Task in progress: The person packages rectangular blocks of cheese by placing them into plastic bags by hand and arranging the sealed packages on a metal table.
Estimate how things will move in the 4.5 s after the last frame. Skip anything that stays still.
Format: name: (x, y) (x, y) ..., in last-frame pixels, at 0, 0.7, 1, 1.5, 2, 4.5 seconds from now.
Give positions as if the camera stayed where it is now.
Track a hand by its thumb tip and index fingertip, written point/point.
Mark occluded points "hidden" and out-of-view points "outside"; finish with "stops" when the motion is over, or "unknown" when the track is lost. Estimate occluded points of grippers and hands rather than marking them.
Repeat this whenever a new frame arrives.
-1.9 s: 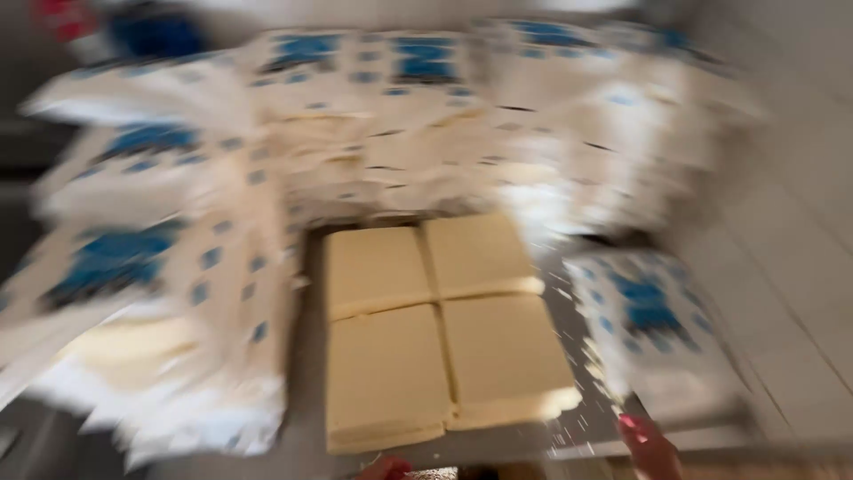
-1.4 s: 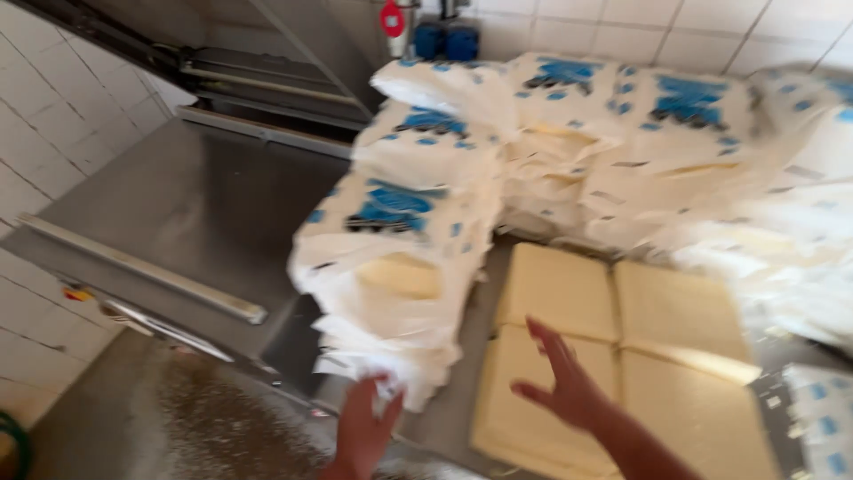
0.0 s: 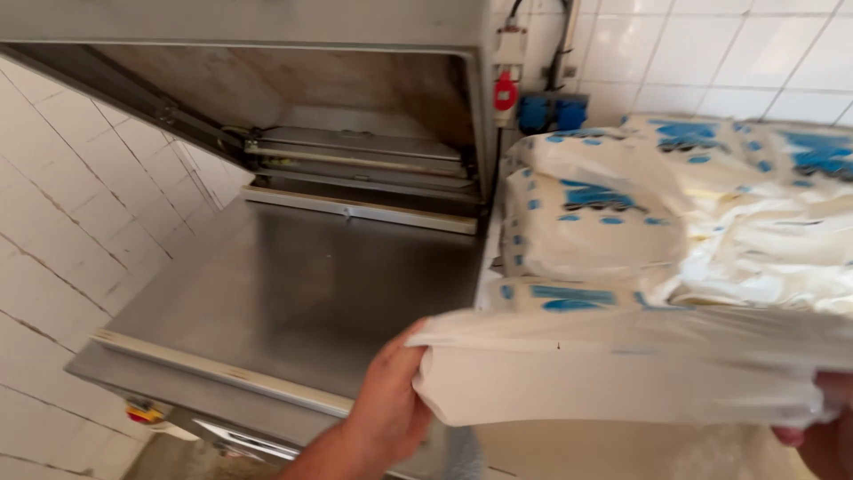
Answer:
bagged cheese block with blue label: (620, 407) (349, 361) (345, 328) (345, 351) (339, 336) (339, 336)
left hand: (437, 349)/(458, 334) (272, 392)/(284, 397) (277, 369)/(275, 357) (252, 421)/(260, 410) (351, 438)/(358, 422) (39, 400)/(42, 403)
right hand: (800, 367)/(774, 350) (415, 427)/(414, 422) (408, 407)/(415, 385) (409, 475)/(415, 474) (671, 472)/(725, 455) unknown

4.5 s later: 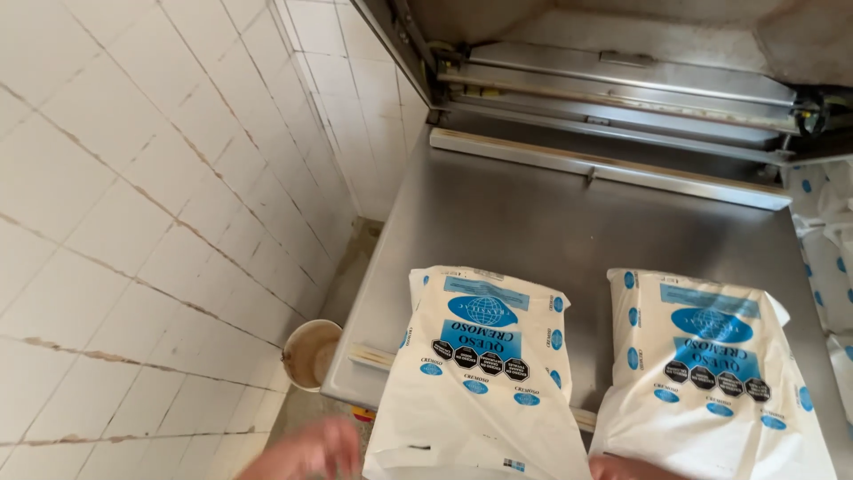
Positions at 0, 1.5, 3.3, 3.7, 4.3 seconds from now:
bagged cheese block with blue label: (477, 373) (491, 366) (501, 302) stops
left hand: (346, 450)/(351, 453) (427, 386)/(433, 384) unknown

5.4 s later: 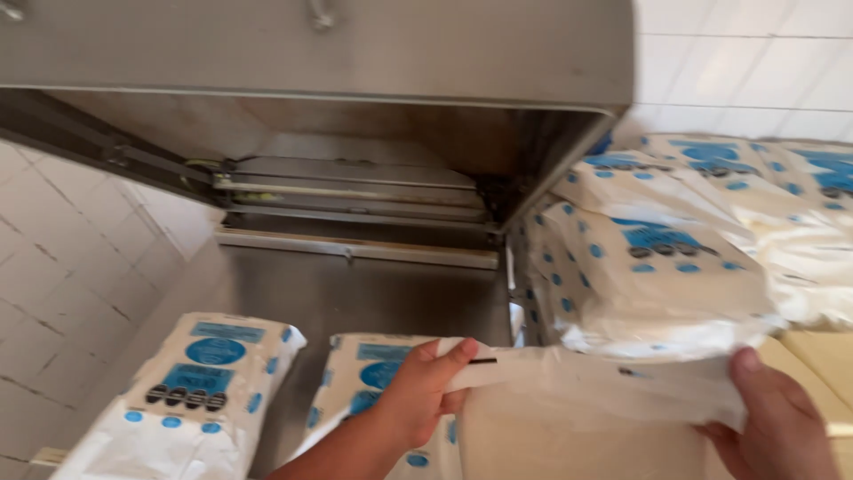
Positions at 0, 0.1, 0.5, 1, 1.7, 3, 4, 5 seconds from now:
bagged cheese block with blue label: (586, 420) (541, 397) (424, 289) (411, 295) (422, 307) (411, 281) stops
bagged cheese block with blue label: hidden hidden (641, 399) (641, 399) (641, 399) (641, 399) (632, 458) (631, 462)
left hand: (469, 339)/(465, 356) (425, 311)/(430, 318) (326, 272)/(339, 288) (372, 231)/(366, 250) (396, 243)/(381, 243) outside/(562, 474) (572, 447)/(547, 441) (582, 429)/(597, 449)
right hand: (735, 358)/(721, 378) (663, 326)/(666, 351) (524, 282)/(513, 326) (432, 246)/(450, 265) (455, 255)/(481, 253) outside (710, 420)/(706, 424) (710, 403)/(704, 406)

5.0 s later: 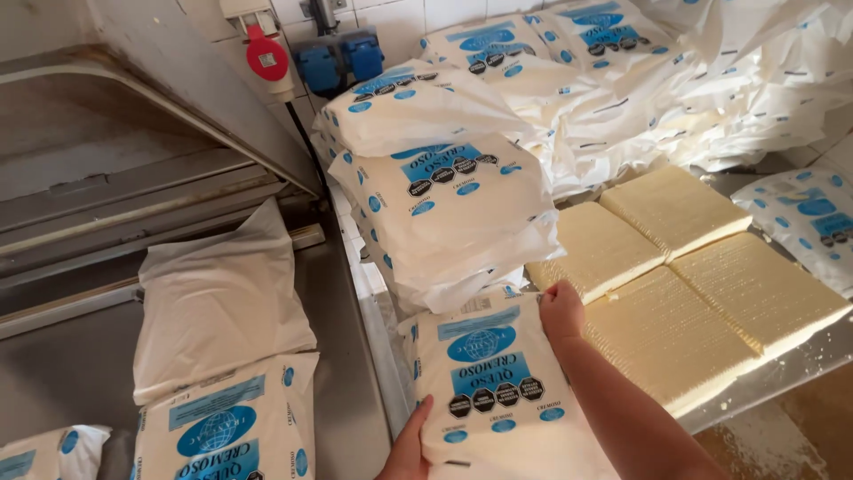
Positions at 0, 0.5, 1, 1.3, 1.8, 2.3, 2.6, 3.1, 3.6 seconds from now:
bagged cheese block with blue label: (493, 389) (501, 397) (501, 397) (494, 399) (501, 408) outside outside outside (66, 352)
right hand: (553, 295)/(549, 300) (585, 453)/(569, 423) outside/(643, 467) (568, 453)/(568, 468) (610, 343)/(614, 329) (256, 348)/(270, 281) (110, 340)/(146, 332) (35, 309)/(79, 318) (131, 269)/(136, 281)

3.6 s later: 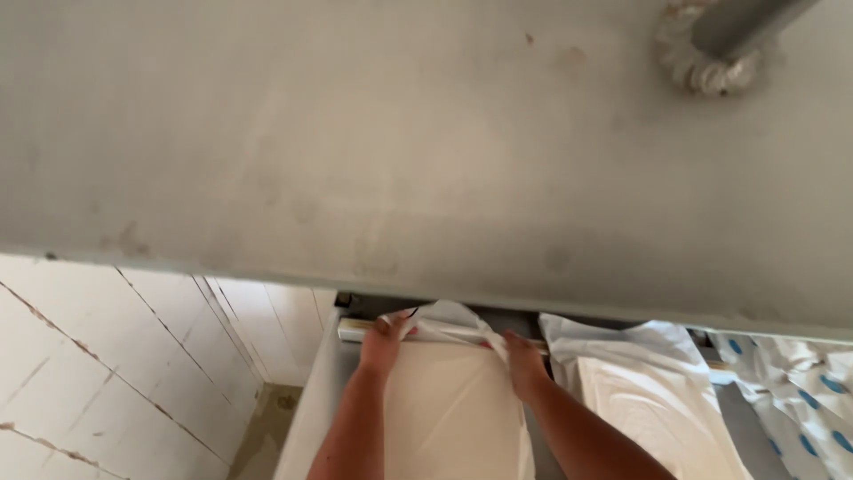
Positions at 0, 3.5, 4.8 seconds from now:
bagged cheese block with blue label: (450, 400) (484, 420) (484, 420)
left hand: (405, 313)/(398, 331) outside outside
right hand: (506, 333)/(500, 345) outside outside

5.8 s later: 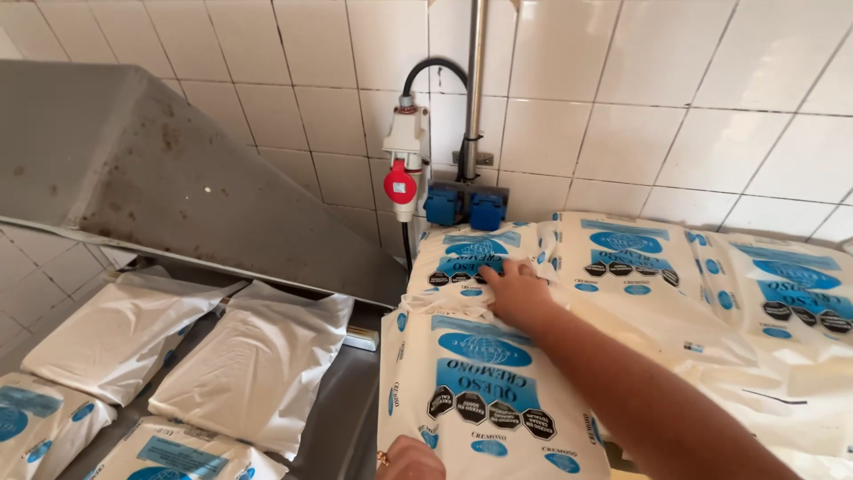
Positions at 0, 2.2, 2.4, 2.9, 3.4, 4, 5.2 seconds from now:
bagged cheese block with blue label: (490, 407) hidden (473, 403) stops
left hand: (415, 453)/(424, 467) outside outside outside outside outside outside
right hand: (486, 306)/(483, 267) outside outside outside unknown

